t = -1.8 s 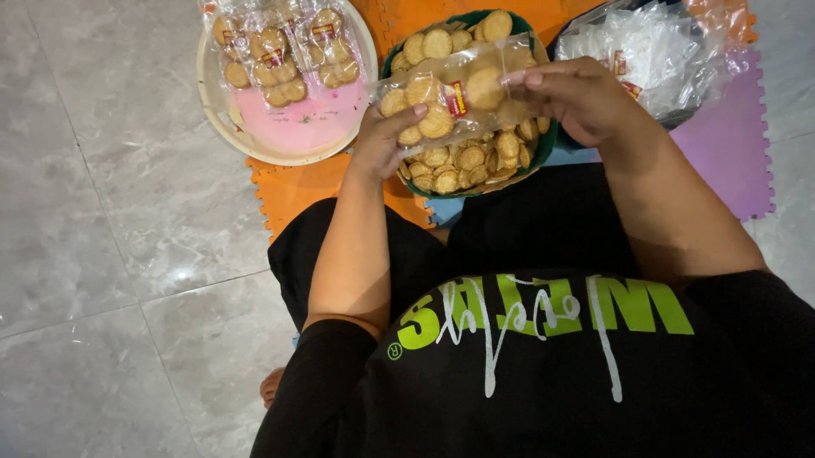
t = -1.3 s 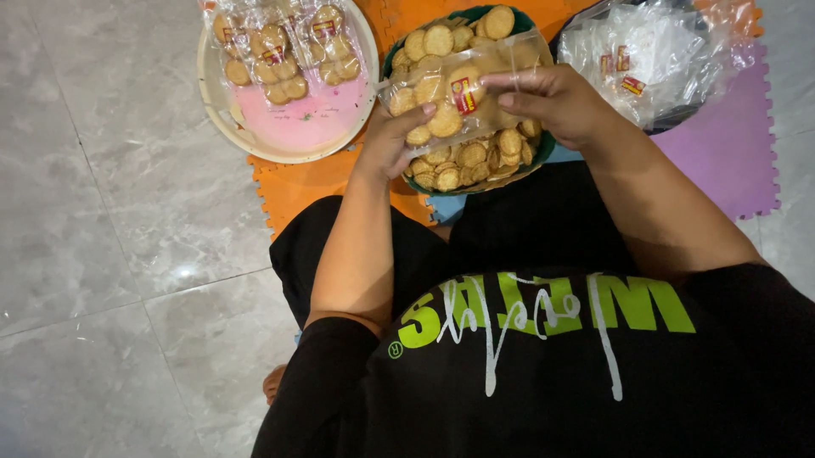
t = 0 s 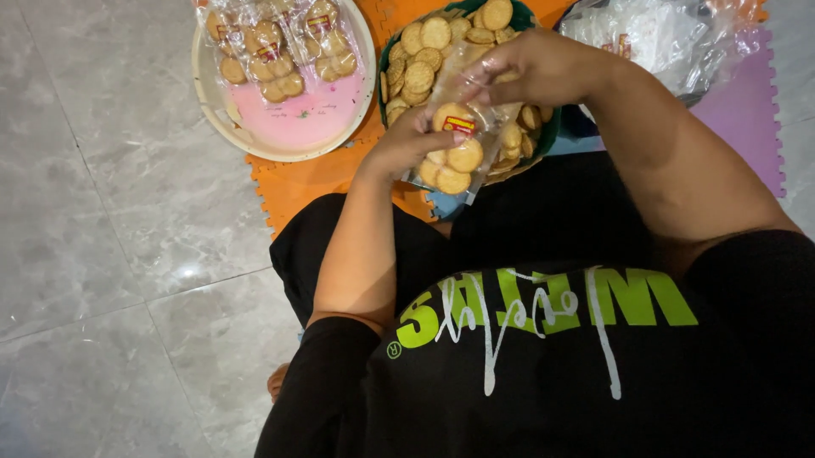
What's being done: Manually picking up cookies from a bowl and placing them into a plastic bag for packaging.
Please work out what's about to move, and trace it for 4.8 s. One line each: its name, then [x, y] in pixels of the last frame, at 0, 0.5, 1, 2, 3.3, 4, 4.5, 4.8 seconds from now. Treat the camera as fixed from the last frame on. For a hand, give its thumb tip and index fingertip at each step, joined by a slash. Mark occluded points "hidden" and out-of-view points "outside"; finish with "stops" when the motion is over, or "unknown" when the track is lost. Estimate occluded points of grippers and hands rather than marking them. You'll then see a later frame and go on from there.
clear plastic cookie bag with red label: [458, 125] [446, 110] [445, 110] [451, 117] [457, 125] stops
round golden cookie: [452, 121] [434, 106] [432, 106] [442, 115] [445, 123] [448, 122] [446, 111] [446, 118]
round golden cookie: hidden hidden hidden [511, 27] [480, 114] [477, 129] [471, 119] [470, 124]
left hand: [460, 141]/[462, 117] [443, 124]/[444, 101] [444, 124]/[441, 104] [448, 136]/[452, 118] [452, 146]/[457, 120] [456, 148]/[459, 122] [452, 134]/[454, 120] [452, 134]/[456, 106]
right hand: [489, 103]/[468, 93] [515, 123]/[523, 115] [503, 127]/[523, 126] [524, 32]/[534, 1] [491, 102]/[498, 113] [485, 118]/[476, 117] [485, 99]/[478, 98] [485, 107]/[472, 105]

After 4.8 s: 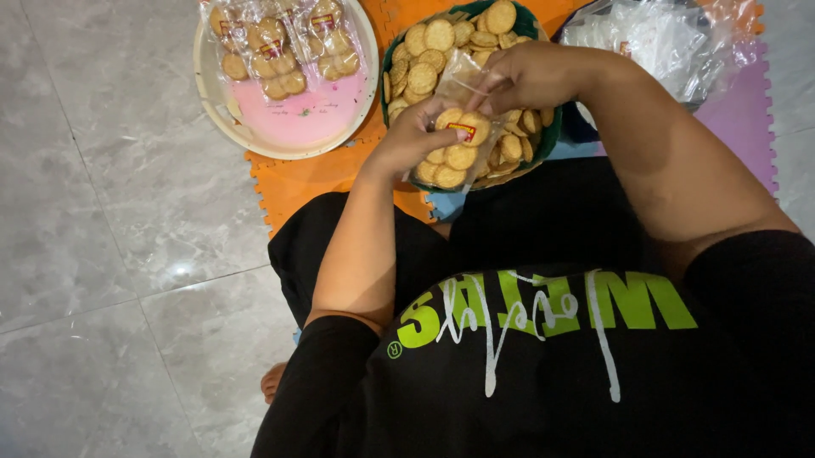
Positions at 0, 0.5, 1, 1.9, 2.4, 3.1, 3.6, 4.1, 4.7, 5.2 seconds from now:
left hand: [457, 138]/[461, 111] [465, 122]/[465, 110] [450, 96]/[453, 95] [429, 81]/[441, 76] [444, 88]/[453, 91] [443, 86]/[451, 85] [434, 85]/[443, 76] [432, 84]/[446, 90] [438, 88]/[446, 90] [429, 81]/[436, 76]
right hand: [491, 112]/[478, 110] [482, 92]/[489, 49] [463, 97]/[476, 40] [490, 68]/[495, 44] [468, 86]/[469, 78] [473, 71]/[478, 81] [468, 73]/[469, 80] [465, 71]/[467, 69] [471, 70]/[463, 70] [467, 70]/[476, 82]

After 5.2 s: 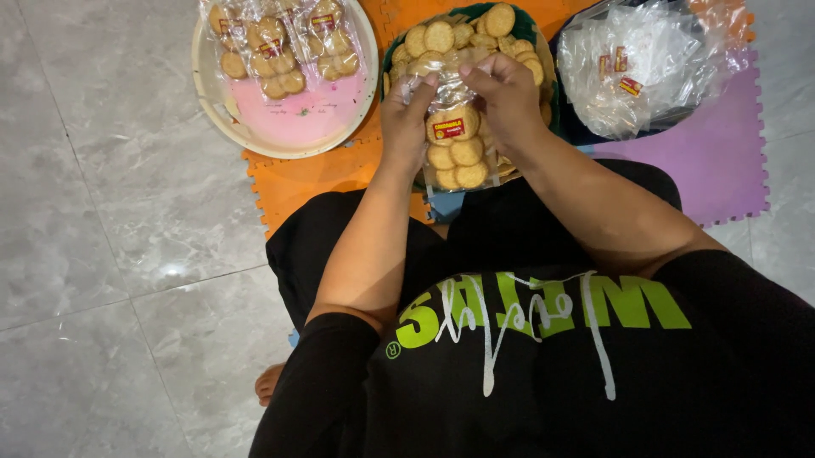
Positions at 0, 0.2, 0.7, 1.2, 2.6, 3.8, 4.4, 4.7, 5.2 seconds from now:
clear plastic cookie bag with red label: [453, 123] [456, 132] [456, 127] [457, 130] [366, 47] [316, 44] [335, 43] stops
left hand: [430, 81]/[436, 77] [441, 88]/[446, 85] [427, 84]/[430, 87] [443, 94]/[447, 91] [361, 77]/[359, 57] [347, 102]/[296, 61] [354, 72]/[316, 38] [453, 129]/[444, 91] [472, 117]/[475, 97]
right hand: [468, 71]/[476, 83] [457, 87]/[455, 80] [468, 84]/[474, 79] [460, 87]/[467, 84] [545, 82]/[536, 76] [600, 109]/[621, 77] [581, 97]/[604, 65] [589, 105]/[599, 69] [574, 100]/[607, 58]

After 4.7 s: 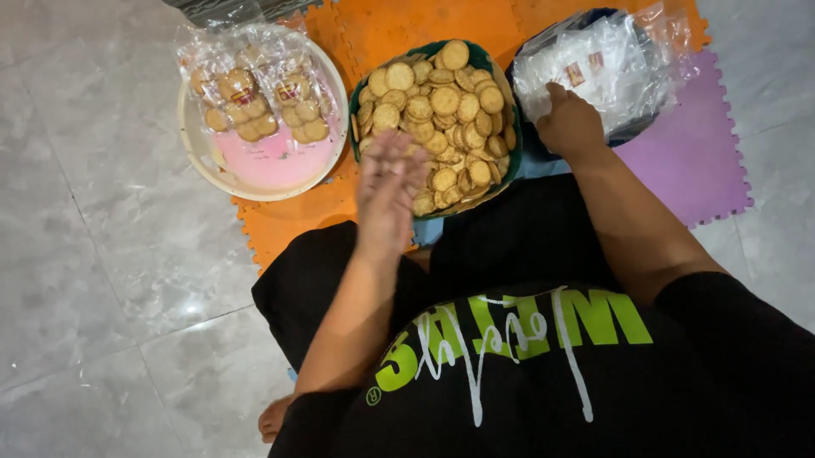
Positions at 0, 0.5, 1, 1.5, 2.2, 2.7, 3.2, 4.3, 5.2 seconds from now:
clear plastic cookie bag with red label: [579, 76] [579, 73] [572, 73] [479, 135] [429, 186] [444, 189] [444, 171] [419, 149] [421, 157]
left hand: [403, 166]/[392, 130] [427, 149]/[430, 129] [427, 142]/[427, 125] [419, 146]/[443, 135] [386, 134]/[445, 125] [440, 175]/[461, 126] [429, 162]/[449, 130] [380, 130]/[429, 115] [382, 128]/[431, 119]
right hand: [548, 120]/[553, 85] [535, 117]/[560, 74] [568, 129]/[581, 87] [504, 129]/[518, 140] [467, 144]/[454, 118] [470, 164]/[474, 157] [470, 145]/[486, 141] [487, 168]/[487, 151] [490, 137]/[477, 125]

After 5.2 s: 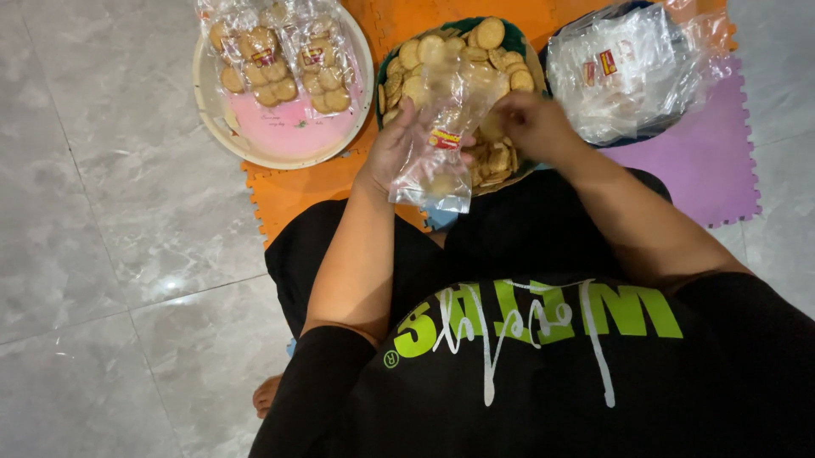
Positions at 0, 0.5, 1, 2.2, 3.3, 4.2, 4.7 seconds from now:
clear plastic cookie bag with red label: [446, 135] [458, 148] [445, 119] [431, 64] [433, 66] [435, 64] [447, 67]
round golden cookie: [494, 123] [488, 84] [460, 109] [407, 64] [408, 63] [401, 64] [415, 67]
round golden cookie: hidden hidden hidden hidden hidden [524, 76] [547, 40]
left hand: [408, 102]/[458, 98] [428, 117]/[472, 108] [374, 86]/[451, 85] [403, 96]/[411, 88] [403, 97]/[411, 90] [399, 95]/[408, 97] [411, 101]/[416, 94]
right hand: [510, 125]/[499, 111] [514, 70]/[503, 78] [495, 103]/[481, 96] [541, 45]/[538, 45] [471, 171]/[467, 161] [537, 79]/[537, 60] [564, 41]/[571, 18]

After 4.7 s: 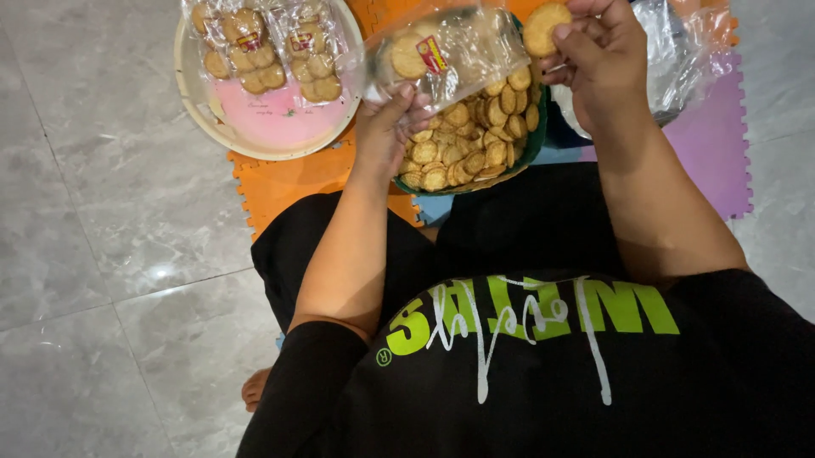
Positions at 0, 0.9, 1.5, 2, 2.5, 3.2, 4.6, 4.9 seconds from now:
clear plastic cookie bag with red label: [443, 57] [449, 66] [448, 72] [450, 73] [451, 77] [452, 71] [458, 96] [465, 77]
round golden cookie: [410, 56] [433, 68] [448, 72] [455, 72] [453, 73] [442, 68] [429, 149] [420, 113]
round golden cookie: [546, 31] [515, 61] [496, 75] [493, 79] [479, 91] [472, 82] [457, 152] [446, 125]
left hand: [406, 92]/[411, 84] [416, 96]/[422, 91] [434, 103]/[435, 104] [442, 104]/[443, 104] [440, 103]/[440, 95] [437, 97]/[445, 94] [452, 146]/[456, 141] [422, 95]/[422, 59]
right hand: [564, 32]/[572, 8] [516, 68]/[506, 25] [501, 83]/[492, 52] [495, 91]/[495, 56] [494, 100]/[495, 93] [498, 77]/[487, 60] [471, 57]/[480, 53] [500, 23]/[502, 11]

